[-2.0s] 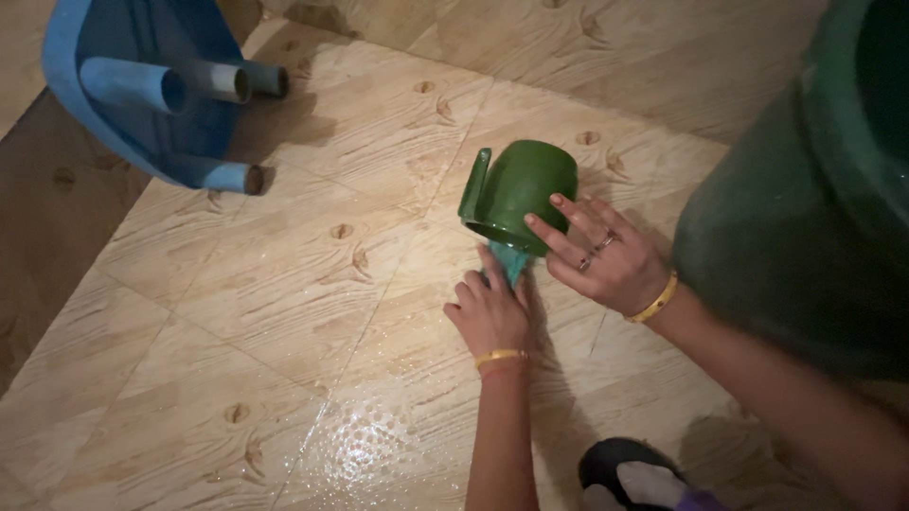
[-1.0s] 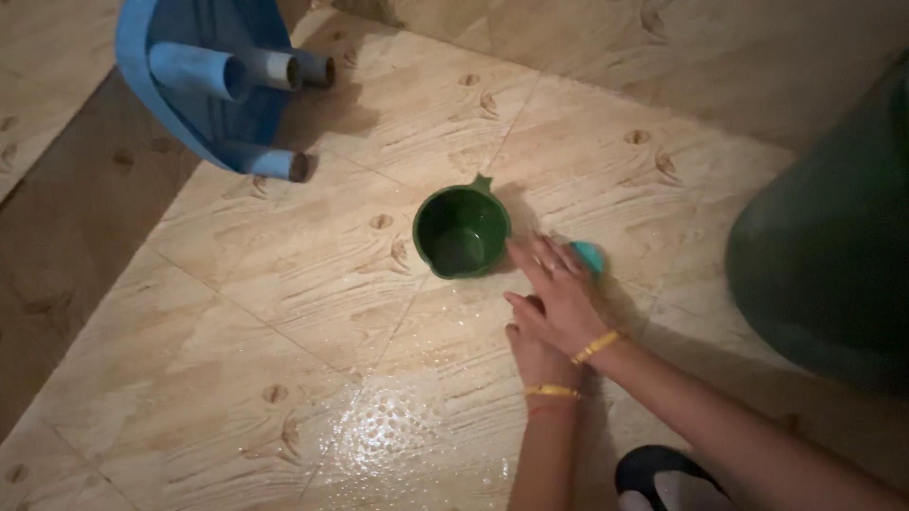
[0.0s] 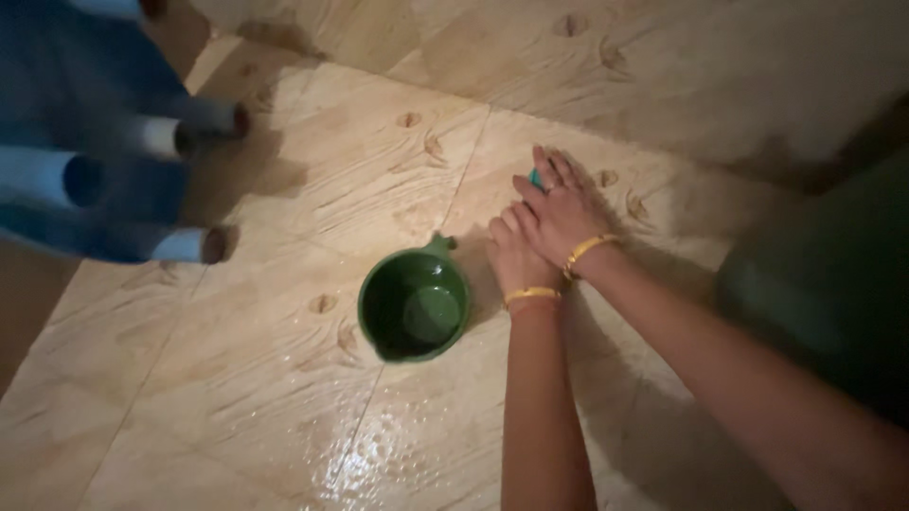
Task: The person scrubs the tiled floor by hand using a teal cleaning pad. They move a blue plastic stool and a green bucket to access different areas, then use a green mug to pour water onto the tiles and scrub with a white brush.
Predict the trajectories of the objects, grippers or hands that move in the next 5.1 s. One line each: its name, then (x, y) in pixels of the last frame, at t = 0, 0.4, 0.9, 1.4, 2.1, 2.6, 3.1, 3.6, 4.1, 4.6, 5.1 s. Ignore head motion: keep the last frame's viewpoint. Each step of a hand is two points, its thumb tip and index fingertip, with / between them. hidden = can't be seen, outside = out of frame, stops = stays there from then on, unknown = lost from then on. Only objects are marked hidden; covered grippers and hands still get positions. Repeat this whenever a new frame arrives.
teal scrub brush: (540, 192) (612, 172) (636, 272) (614, 278) (616, 167) (601, 246) (561, 410) (497, 283) (522, 319) (615, 406) (604, 249)
left hand: (548, 230)/(522, 208) (598, 216)/(595, 192) (626, 309)/(618, 293) (607, 324)/(599, 307) (604, 196)/(609, 164) (594, 287)/(591, 244) (573, 461)/(550, 402) (504, 334)/(484, 295) (532, 372)/(516, 330) (602, 455)/(601, 407) (591, 284)/(587, 260)
right hand: (519, 208)/(516, 179) (601, 184)/(599, 152) (624, 293)/(647, 243) (615, 307)/(608, 267) (626, 193)/(616, 157) (610, 269)/(605, 231) (572, 430)/(564, 400) (508, 304)/(501, 275) (532, 333)/(527, 308) (625, 426)/(621, 398) (609, 261)/(607, 242)

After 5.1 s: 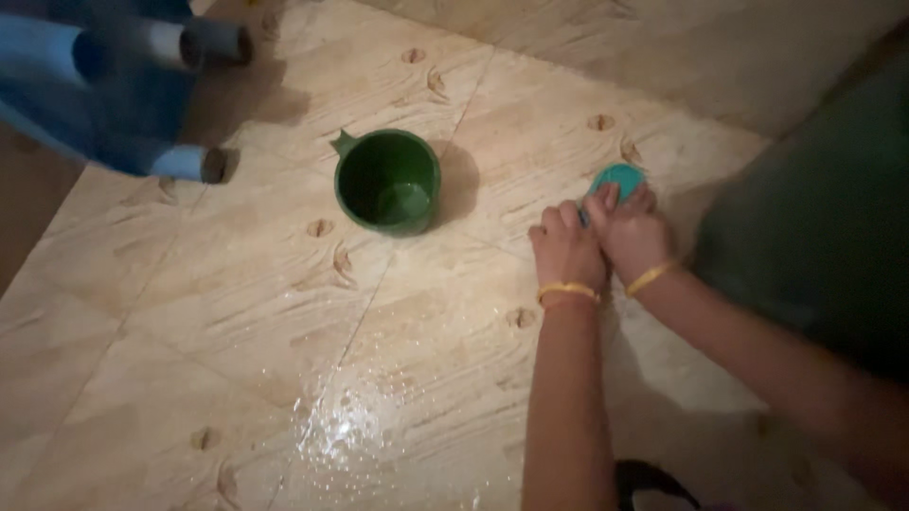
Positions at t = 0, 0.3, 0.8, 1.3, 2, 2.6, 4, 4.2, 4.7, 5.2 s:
teal scrub brush: (606, 196) (625, 129) (637, 136) (578, 326) (416, 237) (487, 438) (458, 396) (475, 466) (462, 344) (571, 477)
left hand: (591, 230)/(589, 206) (618, 162)/(610, 135) (616, 172)/(611, 156) (579, 389)/(569, 322) (416, 283)/(401, 255) (487, 507)/(464, 434) (470, 442)/(456, 386) (503, 495)/(480, 456) (474, 371)/(457, 355) outside/(569, 487)
right hand: (610, 209)/(610, 189) (620, 143)/(621, 134) (625, 177)/(627, 133) (584, 351)/(577, 322) (433, 257)/(417, 227) (496, 459)/(489, 424) (529, 413)/(466, 390) (505, 459)/(446, 446) (476, 364)/(432, 342) (600, 485)/(528, 447)

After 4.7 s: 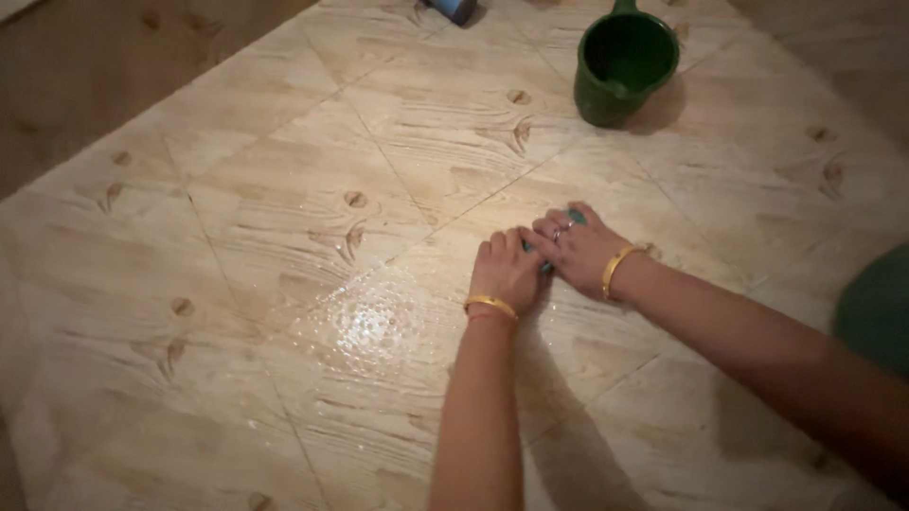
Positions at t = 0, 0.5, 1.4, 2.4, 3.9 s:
teal scrub brush: (548, 244) (585, 377) (511, 399) (452, 467) (340, 480)
left hand: (545, 270)/(537, 253) (598, 404)/(584, 376) (528, 420)/(506, 392) (467, 490)/(442, 462) (353, 501)/(332, 483)
right hand: (551, 264)/(527, 229) (599, 401)/(558, 344) (518, 396)/(490, 369) (465, 460)/(438, 433) (355, 473)/(321, 457)

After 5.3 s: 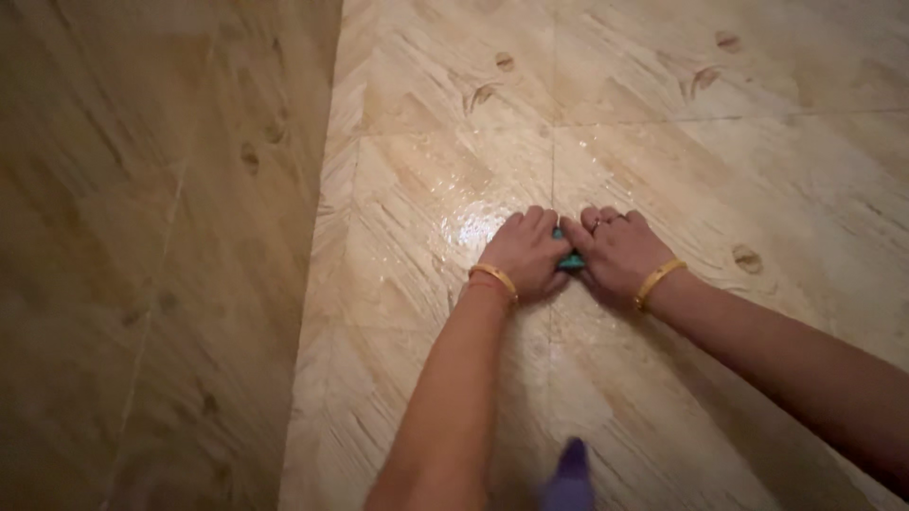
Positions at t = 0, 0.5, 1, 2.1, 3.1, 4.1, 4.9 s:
teal scrub brush: (567, 251) (466, 329) (382, 248) (349, 303) (512, 258) (679, 292) (750, 414)
left hand: (566, 276)/(559, 253) (465, 353)/(459, 324) (387, 269)/(377, 251) (362, 322)/(351, 294) (502, 262)/(507, 252) (672, 304)/(666, 284) (756, 429)/(754, 401)
right hand: (576, 268)/(570, 226) (475, 350)/(461, 293) (396, 253)/(380, 228) (364, 303)/(333, 280) (519, 274)/(498, 228) (682, 312)/(670, 258) (748, 423)/(740, 377)

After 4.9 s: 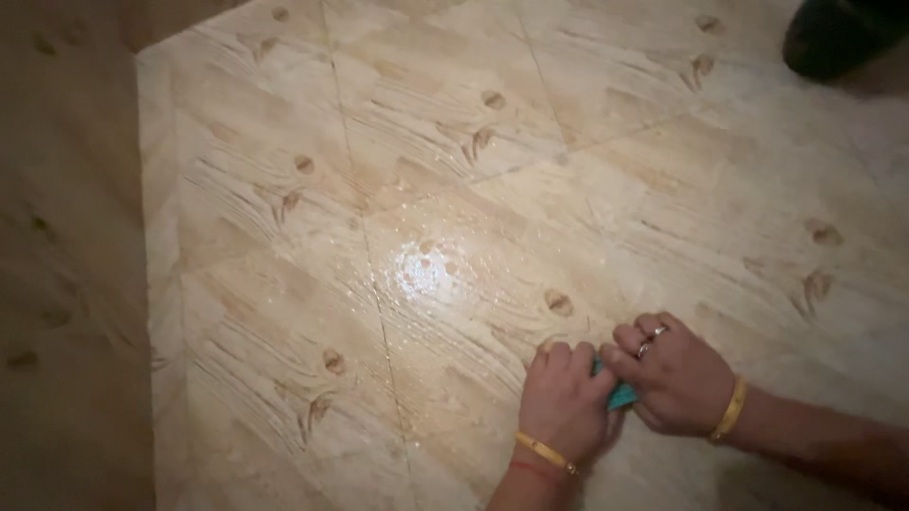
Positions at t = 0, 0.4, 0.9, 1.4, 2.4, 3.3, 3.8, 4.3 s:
teal scrub brush: (616, 385) (538, 266) (520, 224) (500, 172) (462, 321) (405, 278) (309, 288) (267, 368)
left hand: (624, 398)/(612, 371) (546, 281)/(531, 262) (525, 238)/(514, 223) (502, 189)/(501, 166) (468, 331)/(461, 306) (407, 287)/(400, 263) (314, 297)/(302, 276) (280, 371)/(263, 349)
right hand: (621, 393)/(598, 351) (546, 273)/(530, 249) (532, 231)/(515, 205) (509, 182)/(502, 144) (471, 317)/(454, 294) (415, 274)/(403, 249) (312, 286)/(298, 268) (278, 366)/(237, 338)

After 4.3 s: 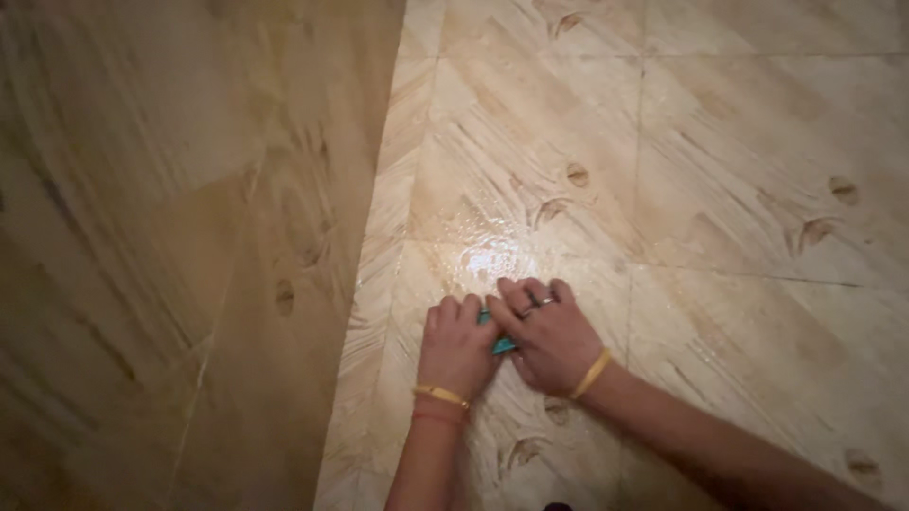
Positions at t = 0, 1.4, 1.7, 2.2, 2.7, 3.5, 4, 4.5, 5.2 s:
teal scrub brush: (498, 334) (678, 335) (703, 254) (793, 418) (875, 373) outside outside outside outside
left hand: (501, 339)/(494, 310) (648, 352)/(671, 297) (660, 257)/(690, 218) (790, 449)/(763, 393) (841, 385)/(851, 344) (873, 450)/(880, 406) outside outside outside
right hand: (516, 341)/(495, 294) (699, 395)/(668, 344) (724, 306)/(709, 251) (804, 485)/(795, 423) (860, 430)/(878, 369) (904, 500)/outside outside outside outside

